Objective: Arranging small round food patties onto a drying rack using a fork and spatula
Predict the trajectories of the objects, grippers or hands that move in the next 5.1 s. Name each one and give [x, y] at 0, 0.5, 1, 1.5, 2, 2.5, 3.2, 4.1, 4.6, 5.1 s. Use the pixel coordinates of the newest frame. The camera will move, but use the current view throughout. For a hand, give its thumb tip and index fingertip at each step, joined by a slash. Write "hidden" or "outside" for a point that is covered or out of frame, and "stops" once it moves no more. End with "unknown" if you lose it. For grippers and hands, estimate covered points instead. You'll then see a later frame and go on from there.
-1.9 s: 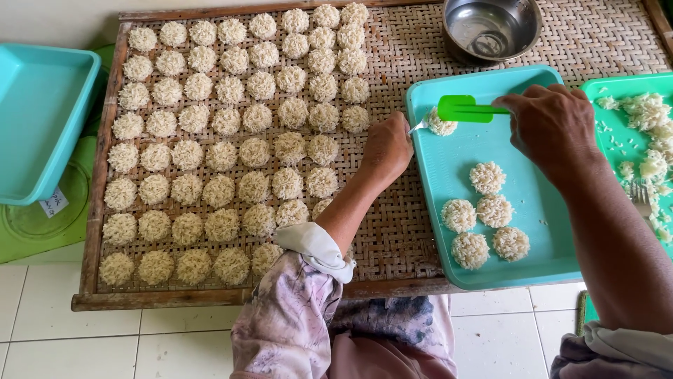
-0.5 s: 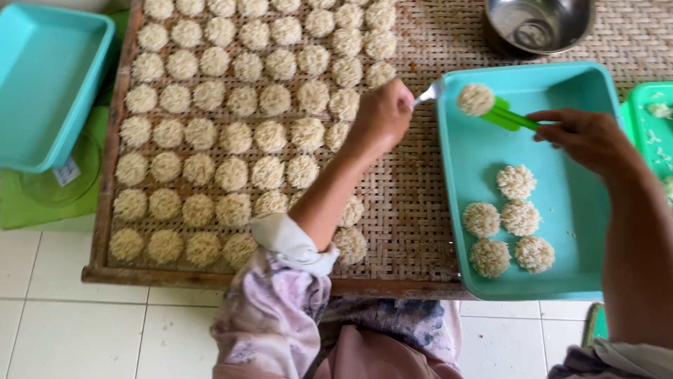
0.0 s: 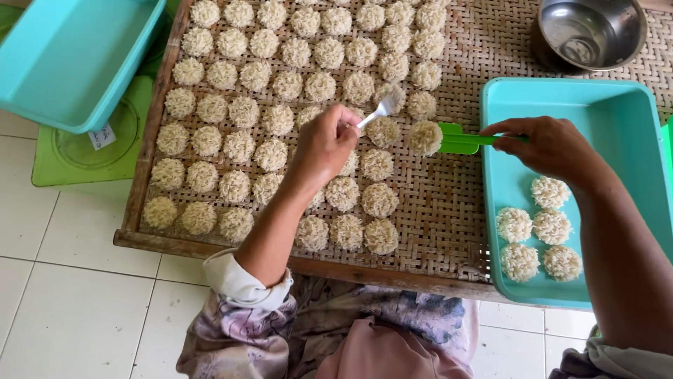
green plastic spatula: [470, 139] [459, 131] [467, 127] [495, 109] [460, 134] [445, 126] [440, 110] [435, 122] [449, 140] [477, 145]
small metal fork: [374, 115] [416, 149] [419, 153] [404, 145] [386, 163] [387, 162] [389, 161] [387, 159] [370, 156] [397, 167]
left hand: [356, 130]/[357, 131] [398, 162]/[400, 161] [401, 166]/[403, 159] [385, 164]/[386, 159] [370, 178]/[373, 170] [372, 176]/[374, 170] [372, 175]/[375, 169] [372, 177]/[374, 171] [356, 172]/[356, 169] [375, 186]/[379, 173]
right hand: [497, 146]/[489, 136] [480, 129]/[474, 122] [490, 123]/[481, 115] [542, 111]/[529, 98] [501, 133]/[491, 124] [482, 123]/[471, 118] [485, 95]/[460, 91] [485, 101]/[460, 106] [494, 128]/[470, 124] [526, 136]/[508, 129]

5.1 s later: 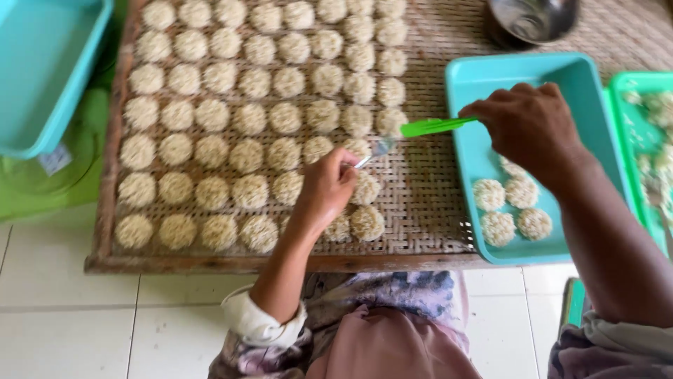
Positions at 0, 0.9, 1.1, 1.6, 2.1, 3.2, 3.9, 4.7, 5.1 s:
green plastic spatula: [444, 125] [600, 171] [580, 181] [541, 139] [559, 129] [531, 125] [542, 118] [536, 134] [567, 116]
small metal fork: [371, 156] [478, 149] [481, 144] [482, 141] [462, 113] [467, 126] [465, 116] [466, 122] [475, 112]
round rice patty: [512, 165] [512, 165] [512, 165] [500, 133] [501, 120] stops
left hand: [353, 177]/[354, 164] [457, 170]/[452, 171] [461, 163]/[455, 162] [462, 165]/[460, 161] [445, 126]/[448, 124] [454, 136]/[454, 131] [452, 128]/[454, 126] [450, 132]/[452, 129] [458, 128]/[461, 122]
right hand: [487, 111]/[469, 107] [640, 191]/[631, 176] [618, 194]/[607, 184] [568, 148]/[559, 135] [617, 127]/[598, 114] [573, 145]/[555, 124] [578, 144]/[562, 122] [605, 153]/[576, 130] [614, 140]/[595, 116]

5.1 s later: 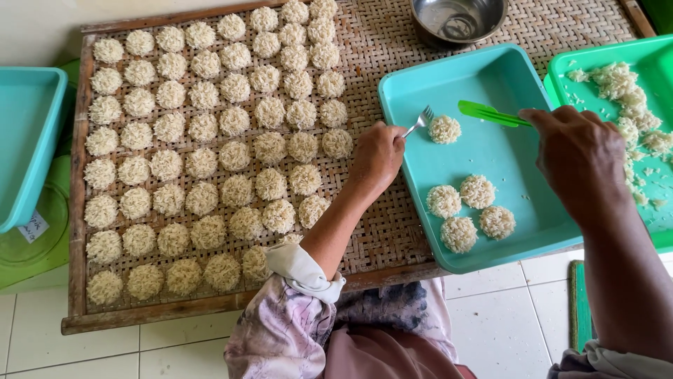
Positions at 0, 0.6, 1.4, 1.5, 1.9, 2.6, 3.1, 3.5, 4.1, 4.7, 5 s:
green plastic spatula: [500, 117] [486, 124] [485, 114] [469, 109] [486, 125] [503, 143] [494, 136] [503, 122] [468, 143] [392, 174] [369, 176]
small metal fork: [416, 124] [427, 136] [402, 133] [404, 132] [409, 134] [409, 133] [412, 135] [410, 133] [410, 137] [283, 169] [319, 199]
round rice patty: [445, 130] [445, 130] [445, 130] [445, 130] [445, 130] [445, 130] [445, 130] [445, 130] [436, 129] [356, 171] [337, 176]
left hand: [403, 142]/[406, 136] [415, 147]/[417, 140] [390, 147]/[391, 148] [390, 147]/[391, 148] [395, 147]/[398, 148] [396, 145]/[399, 132] [400, 150]/[403, 138] [397, 148]/[402, 137] [398, 152]/[401, 138] [272, 191]/[273, 173] [303, 218]/[311, 199]
right hand: [548, 133]/[526, 112] [540, 146]/[517, 125] [526, 119]/[498, 107] [516, 113]/[483, 104] [541, 130]/[516, 121] [544, 154]/[534, 144] [534, 143]/[524, 135] [543, 138]/[533, 125] [494, 155]/[486, 140] [422, 176]/[409, 165] [393, 177]/[382, 168]

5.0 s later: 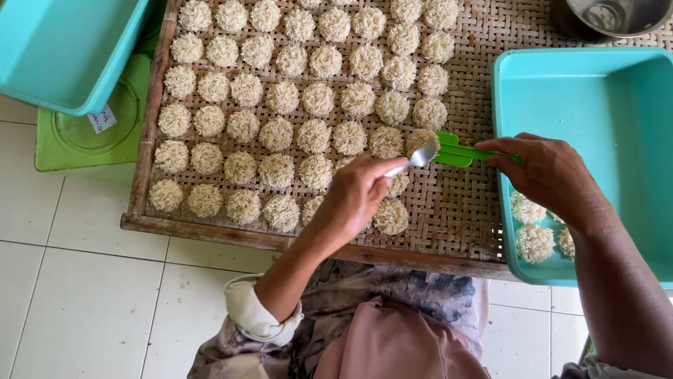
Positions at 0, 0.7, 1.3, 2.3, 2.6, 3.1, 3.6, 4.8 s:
green plastic spatula: [465, 153] [484, 157] [458, 168] [666, 200] [621, 142] [601, 189] [662, 225] outside
small metal fork: [411, 162] [417, 162] [379, 177] [531, 158] [503, 144] [488, 147] [526, 154] [531, 115]
left hand: [388, 177]/[403, 160] [391, 174]/[403, 163] [366, 194]/[371, 176] [497, 185]/[492, 178] [472, 174]/[472, 166] [460, 178]/[460, 171] [492, 174]/[493, 168] [502, 131]/[503, 128]
right hand: [493, 160]/[482, 147] [548, 162]/[536, 154] [503, 166]/[494, 159] outside [658, 164]/[653, 144] [652, 202]/[634, 184] outside outside

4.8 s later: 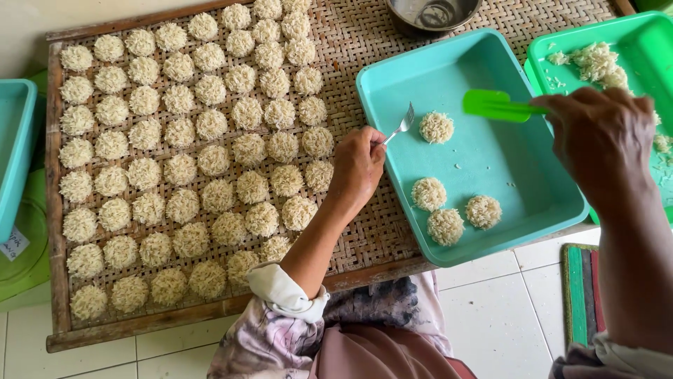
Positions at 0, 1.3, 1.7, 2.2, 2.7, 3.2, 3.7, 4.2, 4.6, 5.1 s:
green plastic spatula: [510, 107] [491, 147] [489, 126] [491, 125] [491, 116] [469, 119] [498, 103] [460, 108] [521, 130] [473, 137]
small metal fork: [400, 130] [403, 138] [408, 141] [408, 138] [392, 132] [391, 132] [396, 137] [397, 140] [399, 136] [409, 137]
left hand: [382, 150]/[382, 147] [387, 155]/[387, 152] [395, 156]/[393, 154] [393, 155]/[391, 153] [376, 152]/[374, 152] [373, 152]/[372, 152] [381, 154]/[378, 155] [381, 158]/[379, 158] [386, 149]/[387, 145] [395, 152]/[398, 143]
right hand: [548, 105]/[534, 101] [533, 157]/[526, 146] [529, 142]/[517, 127] [543, 129]/[523, 116] [534, 116]/[525, 119] [512, 112]/[502, 114] [541, 97]/[535, 94] [509, 100]/[484, 92] [558, 125]/[549, 127] [504, 138]/[491, 130]

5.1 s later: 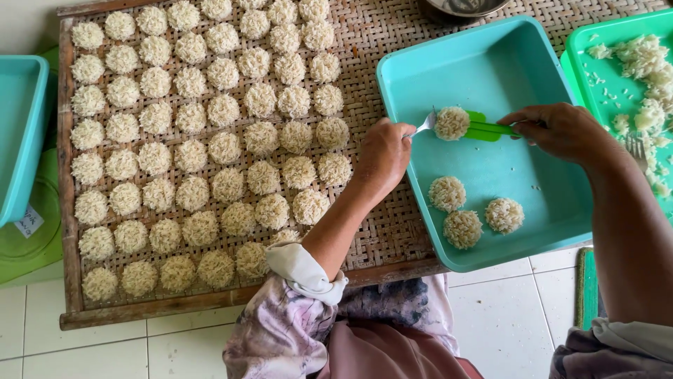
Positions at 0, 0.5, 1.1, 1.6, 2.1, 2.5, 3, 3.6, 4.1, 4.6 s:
green plastic spatula: [489, 128] [415, 179] [385, 198] [387, 202] [393, 194] [385, 190] [393, 208] [395, 209] [396, 211] [397, 215]
small metal fork: [423, 126] [319, 195] [308, 217] [337, 231] [337, 245] [335, 251] [316, 222] [331, 230] [337, 229] [329, 233]
round rice patty: [452, 123] [361, 181] [335, 208] stops
left hand: [407, 141]/[410, 131] [303, 215]/[311, 196] [291, 235]/[298, 221] [324, 249]/[332, 234] [321, 265]/[328, 250] [321, 272]/[327, 259] [298, 250]/[298, 232] [314, 254]/[317, 237] [318, 257]/[323, 237] [312, 260]/[316, 242]
right hand: [521, 131]/[509, 122] [444, 186]/[428, 167] [404, 201]/[397, 186] [409, 207]/[402, 189] [433, 196]/[415, 186] [425, 188]/[412, 183] [427, 214]/[413, 197] [427, 209]/[414, 195] [426, 213]/[414, 199] [428, 218]/[416, 203]

